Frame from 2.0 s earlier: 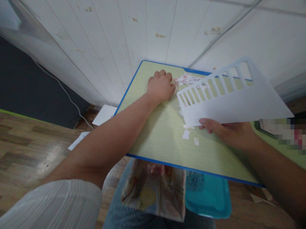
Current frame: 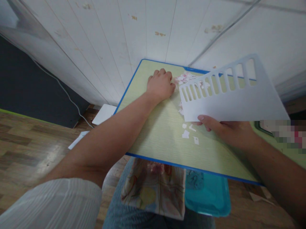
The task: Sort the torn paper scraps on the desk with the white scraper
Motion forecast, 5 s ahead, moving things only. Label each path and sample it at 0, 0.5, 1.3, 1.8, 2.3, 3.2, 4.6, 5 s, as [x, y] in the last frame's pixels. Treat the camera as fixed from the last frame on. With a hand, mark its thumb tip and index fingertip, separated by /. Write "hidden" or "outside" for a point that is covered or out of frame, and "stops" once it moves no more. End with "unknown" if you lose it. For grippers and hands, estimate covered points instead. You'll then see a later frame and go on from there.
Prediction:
white slotted plastic scraper: [230, 95] [228, 97] [232, 95] [220, 106] [215, 108] [212, 123] [243, 122] [242, 121]
small bunch of white paper scraps: [190, 134] [190, 134] [191, 139] [192, 144] [192, 146] [197, 154] [208, 164] [208, 164]
right hand: [197, 116]/[203, 126] [196, 120]/[209, 131] [201, 119]/[213, 130] [198, 132]/[211, 137] [212, 132]/[221, 135] [207, 142]/[197, 138] [229, 141]/[230, 120] [225, 140]/[228, 121]

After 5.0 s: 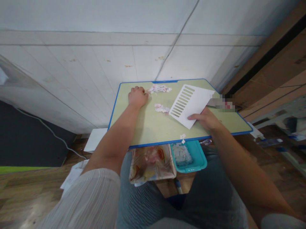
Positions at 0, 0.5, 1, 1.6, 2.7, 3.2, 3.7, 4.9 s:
white slotted plastic scraper: [190, 104] [186, 114] [192, 105] [182, 83] [184, 87] [188, 98] [197, 92] [202, 106]
bunch of white paper scraps: hidden hidden hidden hidden [177, 112] [172, 126] [168, 130] [184, 132]
right hand: [186, 118]/[186, 108] [191, 127]/[186, 124] [193, 114]/[191, 110] [170, 96]/[174, 102] [177, 104]/[183, 106] [176, 115]/[183, 123] [181, 109]/[185, 116] [190, 119]/[194, 125]

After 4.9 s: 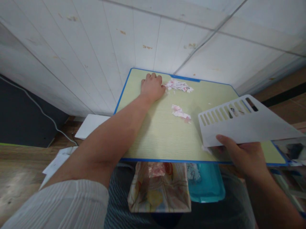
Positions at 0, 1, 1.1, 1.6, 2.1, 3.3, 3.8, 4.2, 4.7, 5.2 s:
white slotted plastic scraper: [241, 123] [209, 82] [211, 84] [208, 83] [198, 104] [193, 115] [203, 90] [232, 79] [201, 98] [199, 99]
small pile of pink and white paper scraps: [181, 113] [179, 116] [179, 116] [179, 116] [179, 116] [179, 116] [179, 116] [179, 116] [174, 117] [175, 115]
right hand: [217, 134]/[222, 143] [187, 105]/[195, 113] [190, 106]/[198, 113] [191, 104]/[198, 111] [193, 127]/[198, 129] [197, 136]/[198, 136] [192, 114]/[192, 118] [200, 96]/[204, 109] [185, 112]/[193, 119] [184, 114]/[192, 123]

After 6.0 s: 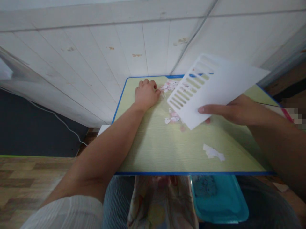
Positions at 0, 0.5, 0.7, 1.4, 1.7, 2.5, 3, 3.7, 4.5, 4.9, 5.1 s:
white slotted plastic scraper: [209, 87] [206, 89] [205, 89] [203, 95] [205, 92] [204, 92] [202, 95] [213, 83] [211, 83] [207, 87] [201, 96]
right hand: [195, 112]/[204, 118] [187, 108]/[201, 115] [190, 110]/[200, 113] [192, 114]/[199, 114] [192, 111]/[201, 112] [195, 108]/[199, 107] [194, 112]/[197, 109] [195, 105]/[202, 109] [195, 103]/[201, 107] [194, 107]/[199, 108] [193, 115]/[195, 112]

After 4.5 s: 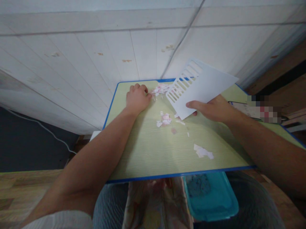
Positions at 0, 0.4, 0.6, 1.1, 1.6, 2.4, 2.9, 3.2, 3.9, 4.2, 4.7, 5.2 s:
white slotted plastic scraper: [198, 87] [195, 91] [190, 99] [195, 90] [195, 89] [195, 89] [189, 99] [202, 82] [192, 95] [203, 81] [204, 80] [195, 103]
right hand: [185, 105]/[191, 109] [184, 110]/[189, 110] [184, 117]/[186, 114] [182, 107]/[190, 112] [183, 107]/[190, 112] [181, 107]/[192, 114] [183, 117]/[188, 117] [183, 104]/[198, 112] [186, 115]/[193, 118] [188, 99]/[197, 106] [191, 98]/[201, 105] [190, 122]/[199, 125]

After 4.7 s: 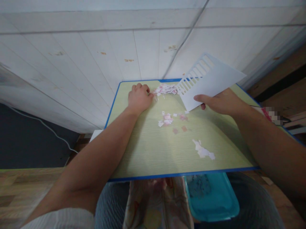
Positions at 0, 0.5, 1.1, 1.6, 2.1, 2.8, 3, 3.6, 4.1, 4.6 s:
white slotted plastic scraper: [207, 81] [198, 103] [197, 89] [200, 94] [198, 115] [197, 112] [197, 111] [197, 109] [201, 89] [201, 83]
right hand: [193, 99]/[203, 105] [192, 122]/[201, 125] [182, 107]/[195, 114] [193, 112]/[202, 114] [202, 131]/[198, 131] unknown

